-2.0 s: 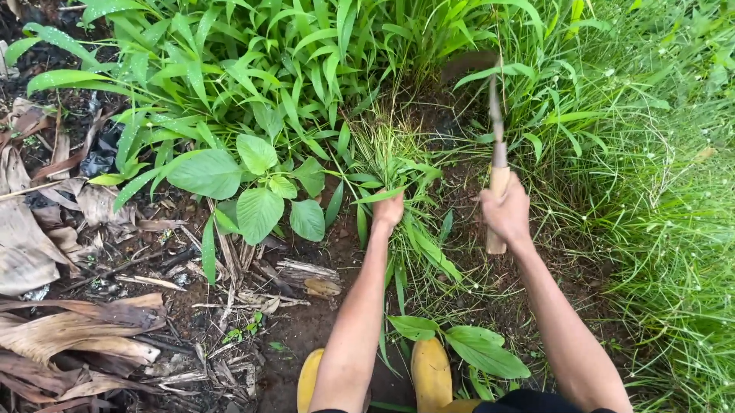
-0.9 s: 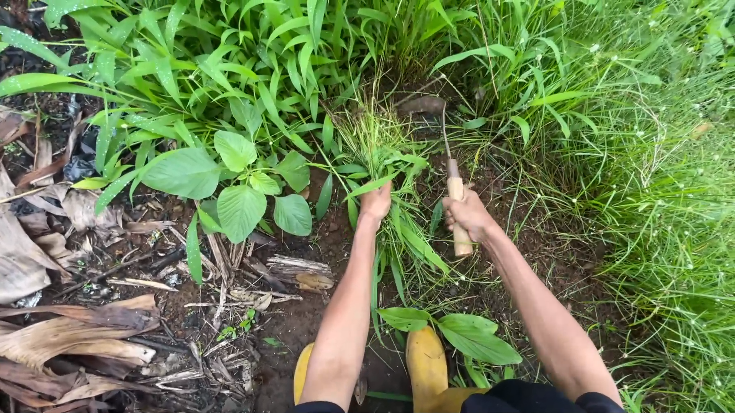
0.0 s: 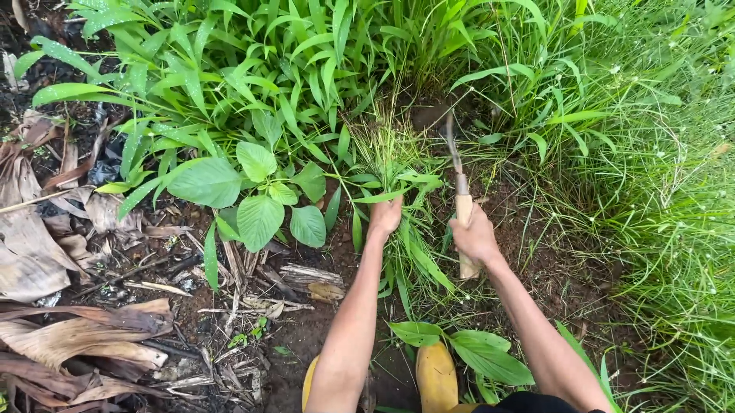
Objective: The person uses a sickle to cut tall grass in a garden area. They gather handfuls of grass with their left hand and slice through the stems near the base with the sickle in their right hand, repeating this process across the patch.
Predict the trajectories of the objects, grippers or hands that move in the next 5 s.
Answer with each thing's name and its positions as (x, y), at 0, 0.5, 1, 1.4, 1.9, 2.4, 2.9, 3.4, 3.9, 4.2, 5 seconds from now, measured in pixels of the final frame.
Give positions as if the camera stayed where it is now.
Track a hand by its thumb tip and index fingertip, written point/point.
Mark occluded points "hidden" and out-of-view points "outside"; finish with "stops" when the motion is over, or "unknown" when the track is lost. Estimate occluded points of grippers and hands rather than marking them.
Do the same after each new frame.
sickle with wooden handle: (461, 178) (456, 187) (461, 193) (473, 188) (482, 180) (493, 176) (478, 181) (477, 176) (489, 164) (462, 173) (468, 166)
right hand: (451, 224)/(458, 214) (454, 233)/(467, 224) (457, 244)/(470, 232) (465, 231)/(466, 226) (467, 220)/(479, 210) (482, 221)/(493, 206) (472, 220)/(467, 214) (473, 217)/(480, 206) (480, 210)/(486, 196) (451, 215)/(465, 204) (459, 209)/(459, 204)

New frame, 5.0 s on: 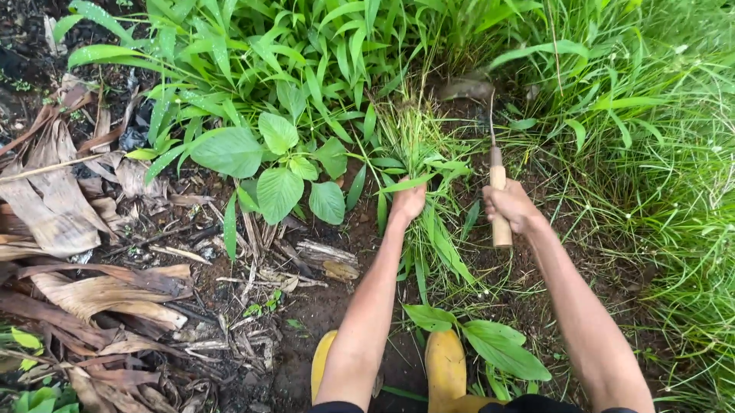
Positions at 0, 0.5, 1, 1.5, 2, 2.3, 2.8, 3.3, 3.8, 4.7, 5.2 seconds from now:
sickle with wooden handle: (495, 151) (529, 122) (496, 161) (476, 155) (511, 161) (526, 161) (503, 176) (529, 167) (486, 171) (488, 163) (518, 148)
left hand: (425, 190)/(431, 192) (422, 187)/(421, 180) (429, 192)/(420, 186) (428, 188)/(417, 183) (429, 187)/(418, 187) (434, 185)/(420, 184) (420, 188)/(418, 187) (414, 185)/(400, 178) (416, 188)/(407, 187) stops
right hand: (482, 196)/(483, 191) (505, 174)/(513, 161) (490, 203)/(486, 194) (478, 199)/(486, 185) (498, 207)/(497, 201) (510, 202)/(515, 173) (495, 219)/(502, 208) (513, 214)/(519, 204) (475, 212)/(487, 201) (478, 206)/(492, 194) (504, 198)/(513, 183)

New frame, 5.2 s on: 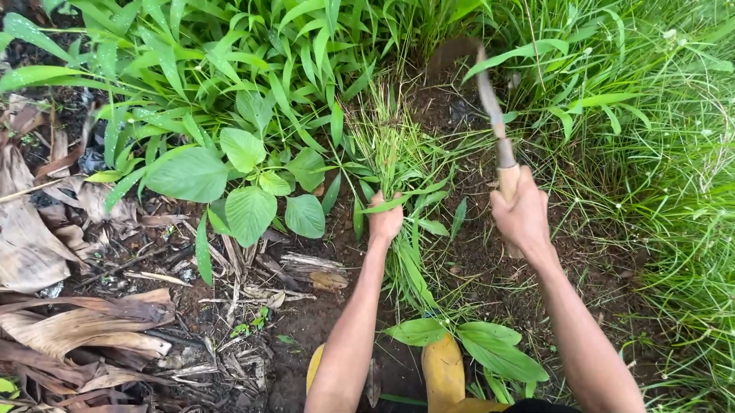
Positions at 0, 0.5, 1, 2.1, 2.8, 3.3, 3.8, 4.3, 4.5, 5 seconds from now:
sickle with wooden handle: (504, 147) (481, 171) (480, 180) (471, 171) (483, 212) (520, 142) (487, 172) (472, 171) (502, 188) (557, 188)
bundle of long cut grass: (389, 184) (393, 185) (392, 182) (393, 185) (391, 185) (391, 187) (390, 188) (404, 221) (410, 218) (418, 130)
left hand: (400, 198)/(395, 194) (409, 197)/(396, 195) (402, 191)/(391, 191) (408, 196)/(395, 195) (399, 198)/(389, 196) (406, 200)/(390, 197) (403, 200)/(397, 200) (421, 238)/(411, 229) (422, 235)/(408, 226) (444, 160)/(402, 141)
right hand: (493, 201)/(501, 184) (477, 215)/(478, 208) (482, 226)/(482, 214) (463, 215)/(475, 194) (475, 255)/(482, 245) (504, 194)/(510, 180) (482, 214)/(485, 209) (461, 218)/(474, 206) (495, 237)/(495, 227) (535, 238)/(536, 226)

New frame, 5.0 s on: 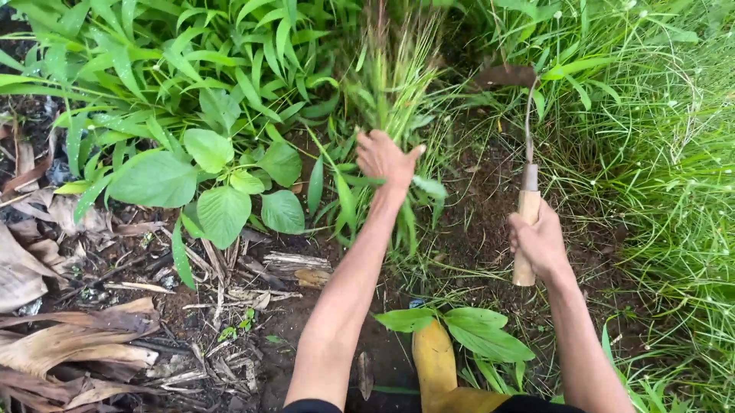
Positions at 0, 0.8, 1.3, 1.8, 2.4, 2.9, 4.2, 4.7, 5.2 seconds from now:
sickle with wooden handle: (531, 170) (493, 174) (463, 189) (440, 197) (480, 177) (451, 190) (467, 157) (447, 144) (457, 118)
bundle of long cut grass: (390, 120) (353, 126) (338, 129) (336, 128) (335, 145) (346, 166) (355, 185) stops
left hand: (419, 149)/(376, 133) (356, 149)/(350, 146) (351, 145)/(346, 147) (349, 141)/(340, 137) (350, 152)/(335, 148) (360, 169)/(338, 172) (360, 186)/(341, 200) (366, 191)/(363, 197) (367, 192)/(363, 201)
right hand: (512, 221)/(513, 209) (489, 222)/(488, 215) (457, 235)/(461, 232) (433, 241)/(432, 236) (461, 221)/(466, 215) (443, 232)/(442, 220) (469, 202)/(466, 191) (447, 192)/(457, 179) (452, 165)/(462, 152)

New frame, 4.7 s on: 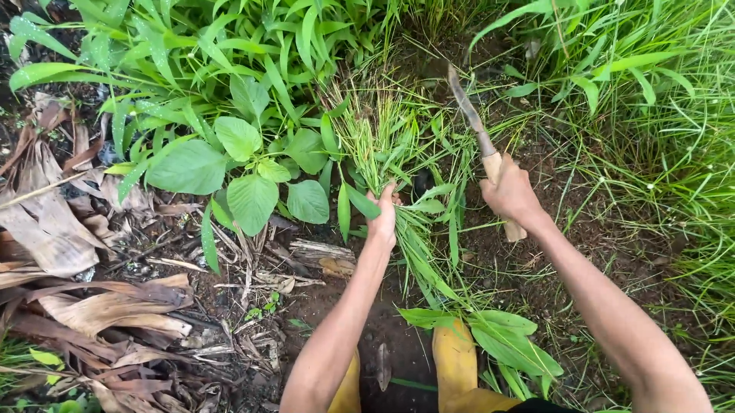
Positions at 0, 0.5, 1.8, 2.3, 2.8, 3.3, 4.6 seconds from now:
sickle with wooden handle: (483, 139) (496, 111) (503, 134) (532, 147) (610, 240) (703, 329) outside
bundle of long cut grass: (382, 181) (382, 183) (389, 185) (369, 200) (458, 255) (454, 273) (665, 408)
left hand: (394, 184)/(390, 190) (395, 186)/(390, 194) (398, 201)/(391, 207) (336, 228)/(358, 199) (447, 283)/(450, 250) (453, 292)/(455, 279) outside/(652, 387)
right hand: (480, 190)/(491, 176) (487, 162)/(499, 148) (503, 183)/(508, 169) (519, 206)/(523, 186) (571, 291)/(579, 277) (650, 355)/(652, 373) outside

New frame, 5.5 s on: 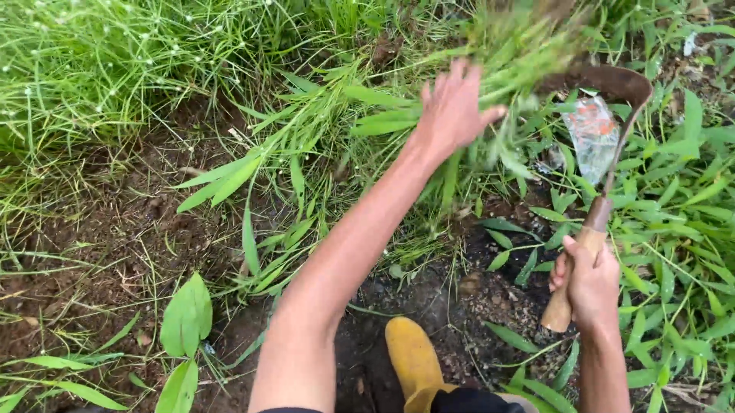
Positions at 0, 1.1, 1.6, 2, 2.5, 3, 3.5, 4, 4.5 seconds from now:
sickle with wooden handle: (602, 204) (396, 154) (319, 141) (430, 166) (457, 151) (318, 210) (226, 243) (142, 276) (11, 323)
bundle of long cut grass: (494, 80) (418, 124) (418, 124) (418, 124) (418, 124) hidden hidden hidden hidden
long leafy grass stalk: (276, 138) (276, 138) (275, 146) (406, 194) (398, 157) (296, 206) (255, 267) (222, 325) (222, 325)
left hand: (505, 112)/(479, 63) (227, 197)/(212, 177) (212, 214)/(199, 190) (259, 206)/(254, 177) (237, 234)/(245, 234) (76, 366)/(89, 350) (45, 356)/(12, 385) outside/(26, 404) outside
right hand: (568, 239)/(565, 247) (403, 201)/(419, 198) (342, 162)/(323, 141) (459, 175)/(466, 176) (472, 191)/(496, 183) (342, 249)/(353, 239) (260, 276)/(281, 268) (185, 298)/(198, 282) (59, 338)/(70, 326)

